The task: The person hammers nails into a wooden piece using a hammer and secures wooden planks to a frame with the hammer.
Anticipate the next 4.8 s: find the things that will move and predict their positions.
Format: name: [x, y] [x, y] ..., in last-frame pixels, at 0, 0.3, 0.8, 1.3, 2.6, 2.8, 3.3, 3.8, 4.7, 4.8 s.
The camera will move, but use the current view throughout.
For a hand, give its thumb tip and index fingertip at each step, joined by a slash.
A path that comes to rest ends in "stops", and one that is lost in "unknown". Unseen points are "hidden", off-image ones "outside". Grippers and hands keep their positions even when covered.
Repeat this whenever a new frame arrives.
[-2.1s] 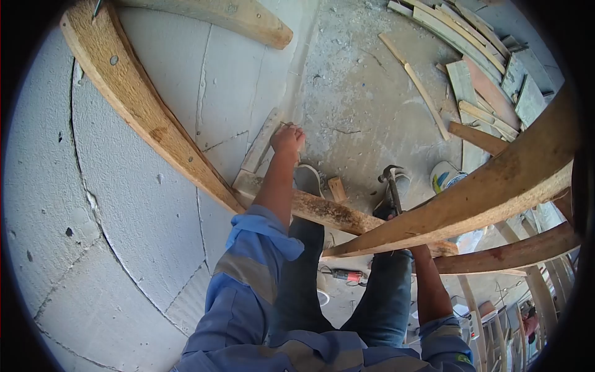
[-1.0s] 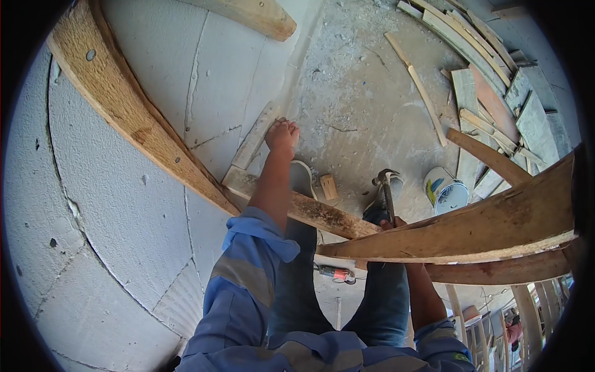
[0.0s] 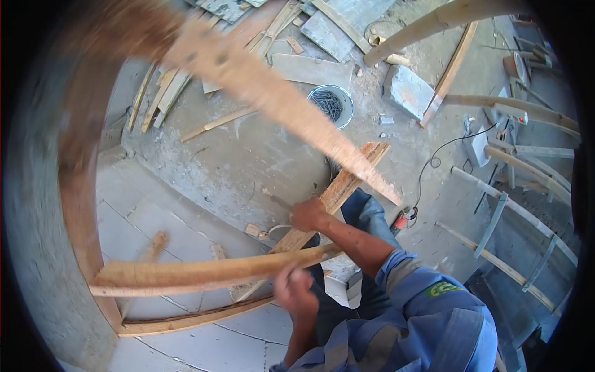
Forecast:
claw hammer: [281, 202] [280, 196] [279, 186] [272, 191] [278, 204] [275, 205] stops
weathered wooden beam with a short end plank: [321, 210] [353, 170] [348, 188] [347, 180] [287, 249] stops
long steel nail: hidden hidden hidden [339, 116] [225, 247] [225, 245] stops
left hand: [295, 272]/[296, 264] [336, 140]/[332, 139] [335, 113]/[334, 104] [332, 116]/[331, 111] [226, 247]/[226, 244] [224, 244]/[225, 240] stops
right hand: [299, 219]/[302, 215] [292, 219]/[294, 215] [293, 208]/[293, 204] [282, 216]/[284, 209] [301, 220]/[301, 212] [301, 222]/[297, 214] [297, 226]/[293, 220] [297, 230]/[290, 221] [299, 234]/[291, 216] [302, 232]/[293, 214]

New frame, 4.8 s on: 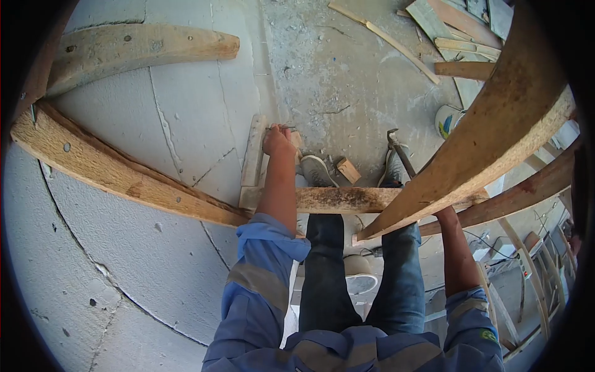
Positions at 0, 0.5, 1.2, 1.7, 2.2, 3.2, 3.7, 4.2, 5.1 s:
claw hammer: [402, 154] [401, 155] [401, 152] [462, 197] [312, 196] [327, 162] [289, 149] [299, 157] [360, 153]
left hand: [272, 125]/[277, 124] [270, 124]/[275, 123] [358, 223]/[364, 218] [359, 207]/[361, 198] [335, 229]/[347, 216] [354, 216]/[362, 202] [352, 219]/[361, 207] [355, 216]/[358, 214] [347, 209]/[355, 209]
right hand: [410, 202]/[412, 178] [411, 203]/[412, 181] [412, 186]/[411, 176] [440, 229]/[437, 234] [303, 234]/[303, 239] [309, 160]/[306, 164] [279, 158]/[280, 163] [287, 161]/[286, 165] [342, 145]/[332, 150]

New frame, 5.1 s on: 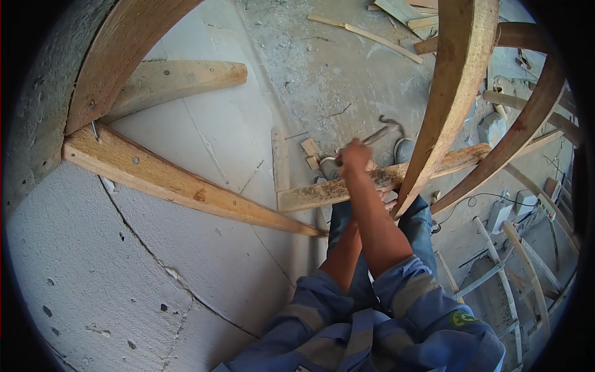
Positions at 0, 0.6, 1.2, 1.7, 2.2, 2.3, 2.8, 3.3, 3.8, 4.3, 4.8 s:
claw hammer: [371, 139] [327, 143] [371, 124] [378, 123] [394, 127] [359, 139] [316, 146] [313, 146] [311, 133] [342, 148] [368, 146]
right hand: [354, 136]/[347, 142] [317, 151]/[320, 160] [355, 129]/[351, 134] [361, 126]/[356, 134] [369, 127]/[362, 132] [327, 140]/[326, 147] [314, 158]/[316, 160] [307, 161]/[305, 165] [306, 160]/[307, 166] [331, 145]/[336, 149] [348, 145]/[343, 148]

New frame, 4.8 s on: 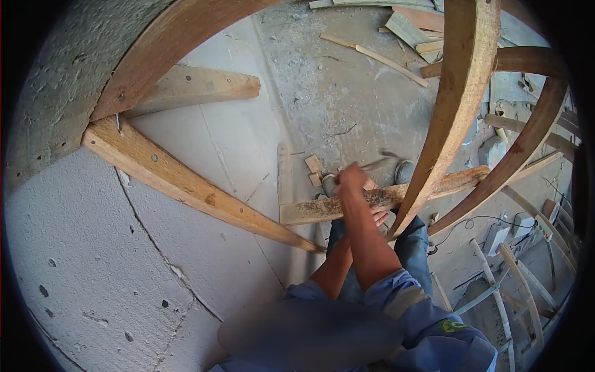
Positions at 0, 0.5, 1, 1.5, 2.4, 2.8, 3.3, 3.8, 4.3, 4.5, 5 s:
claw hammer: [371, 166] [344, 163] [315, 166] [315, 166] [311, 165] [310, 164] [308, 165] [322, 168] [393, 217] [442, 282] [504, 164]
weathered wooden beam with a short end plank: [385, 198] [385, 198] [386, 198] [386, 198] [385, 197] [385, 197] [385, 198] [380, 198] [390, 195] [415, 193] [446, 185]
right hand: [351, 163]/[347, 167] [323, 166]/[320, 169] [303, 183]/[300, 187] [303, 178]/[299, 182] [327, 163]/[319, 170] [317, 166]/[313, 176] [304, 170]/[300, 180] [315, 171]/[309, 179] [395, 252]/[398, 248] [453, 283]/[465, 273] [499, 167]/[491, 168]

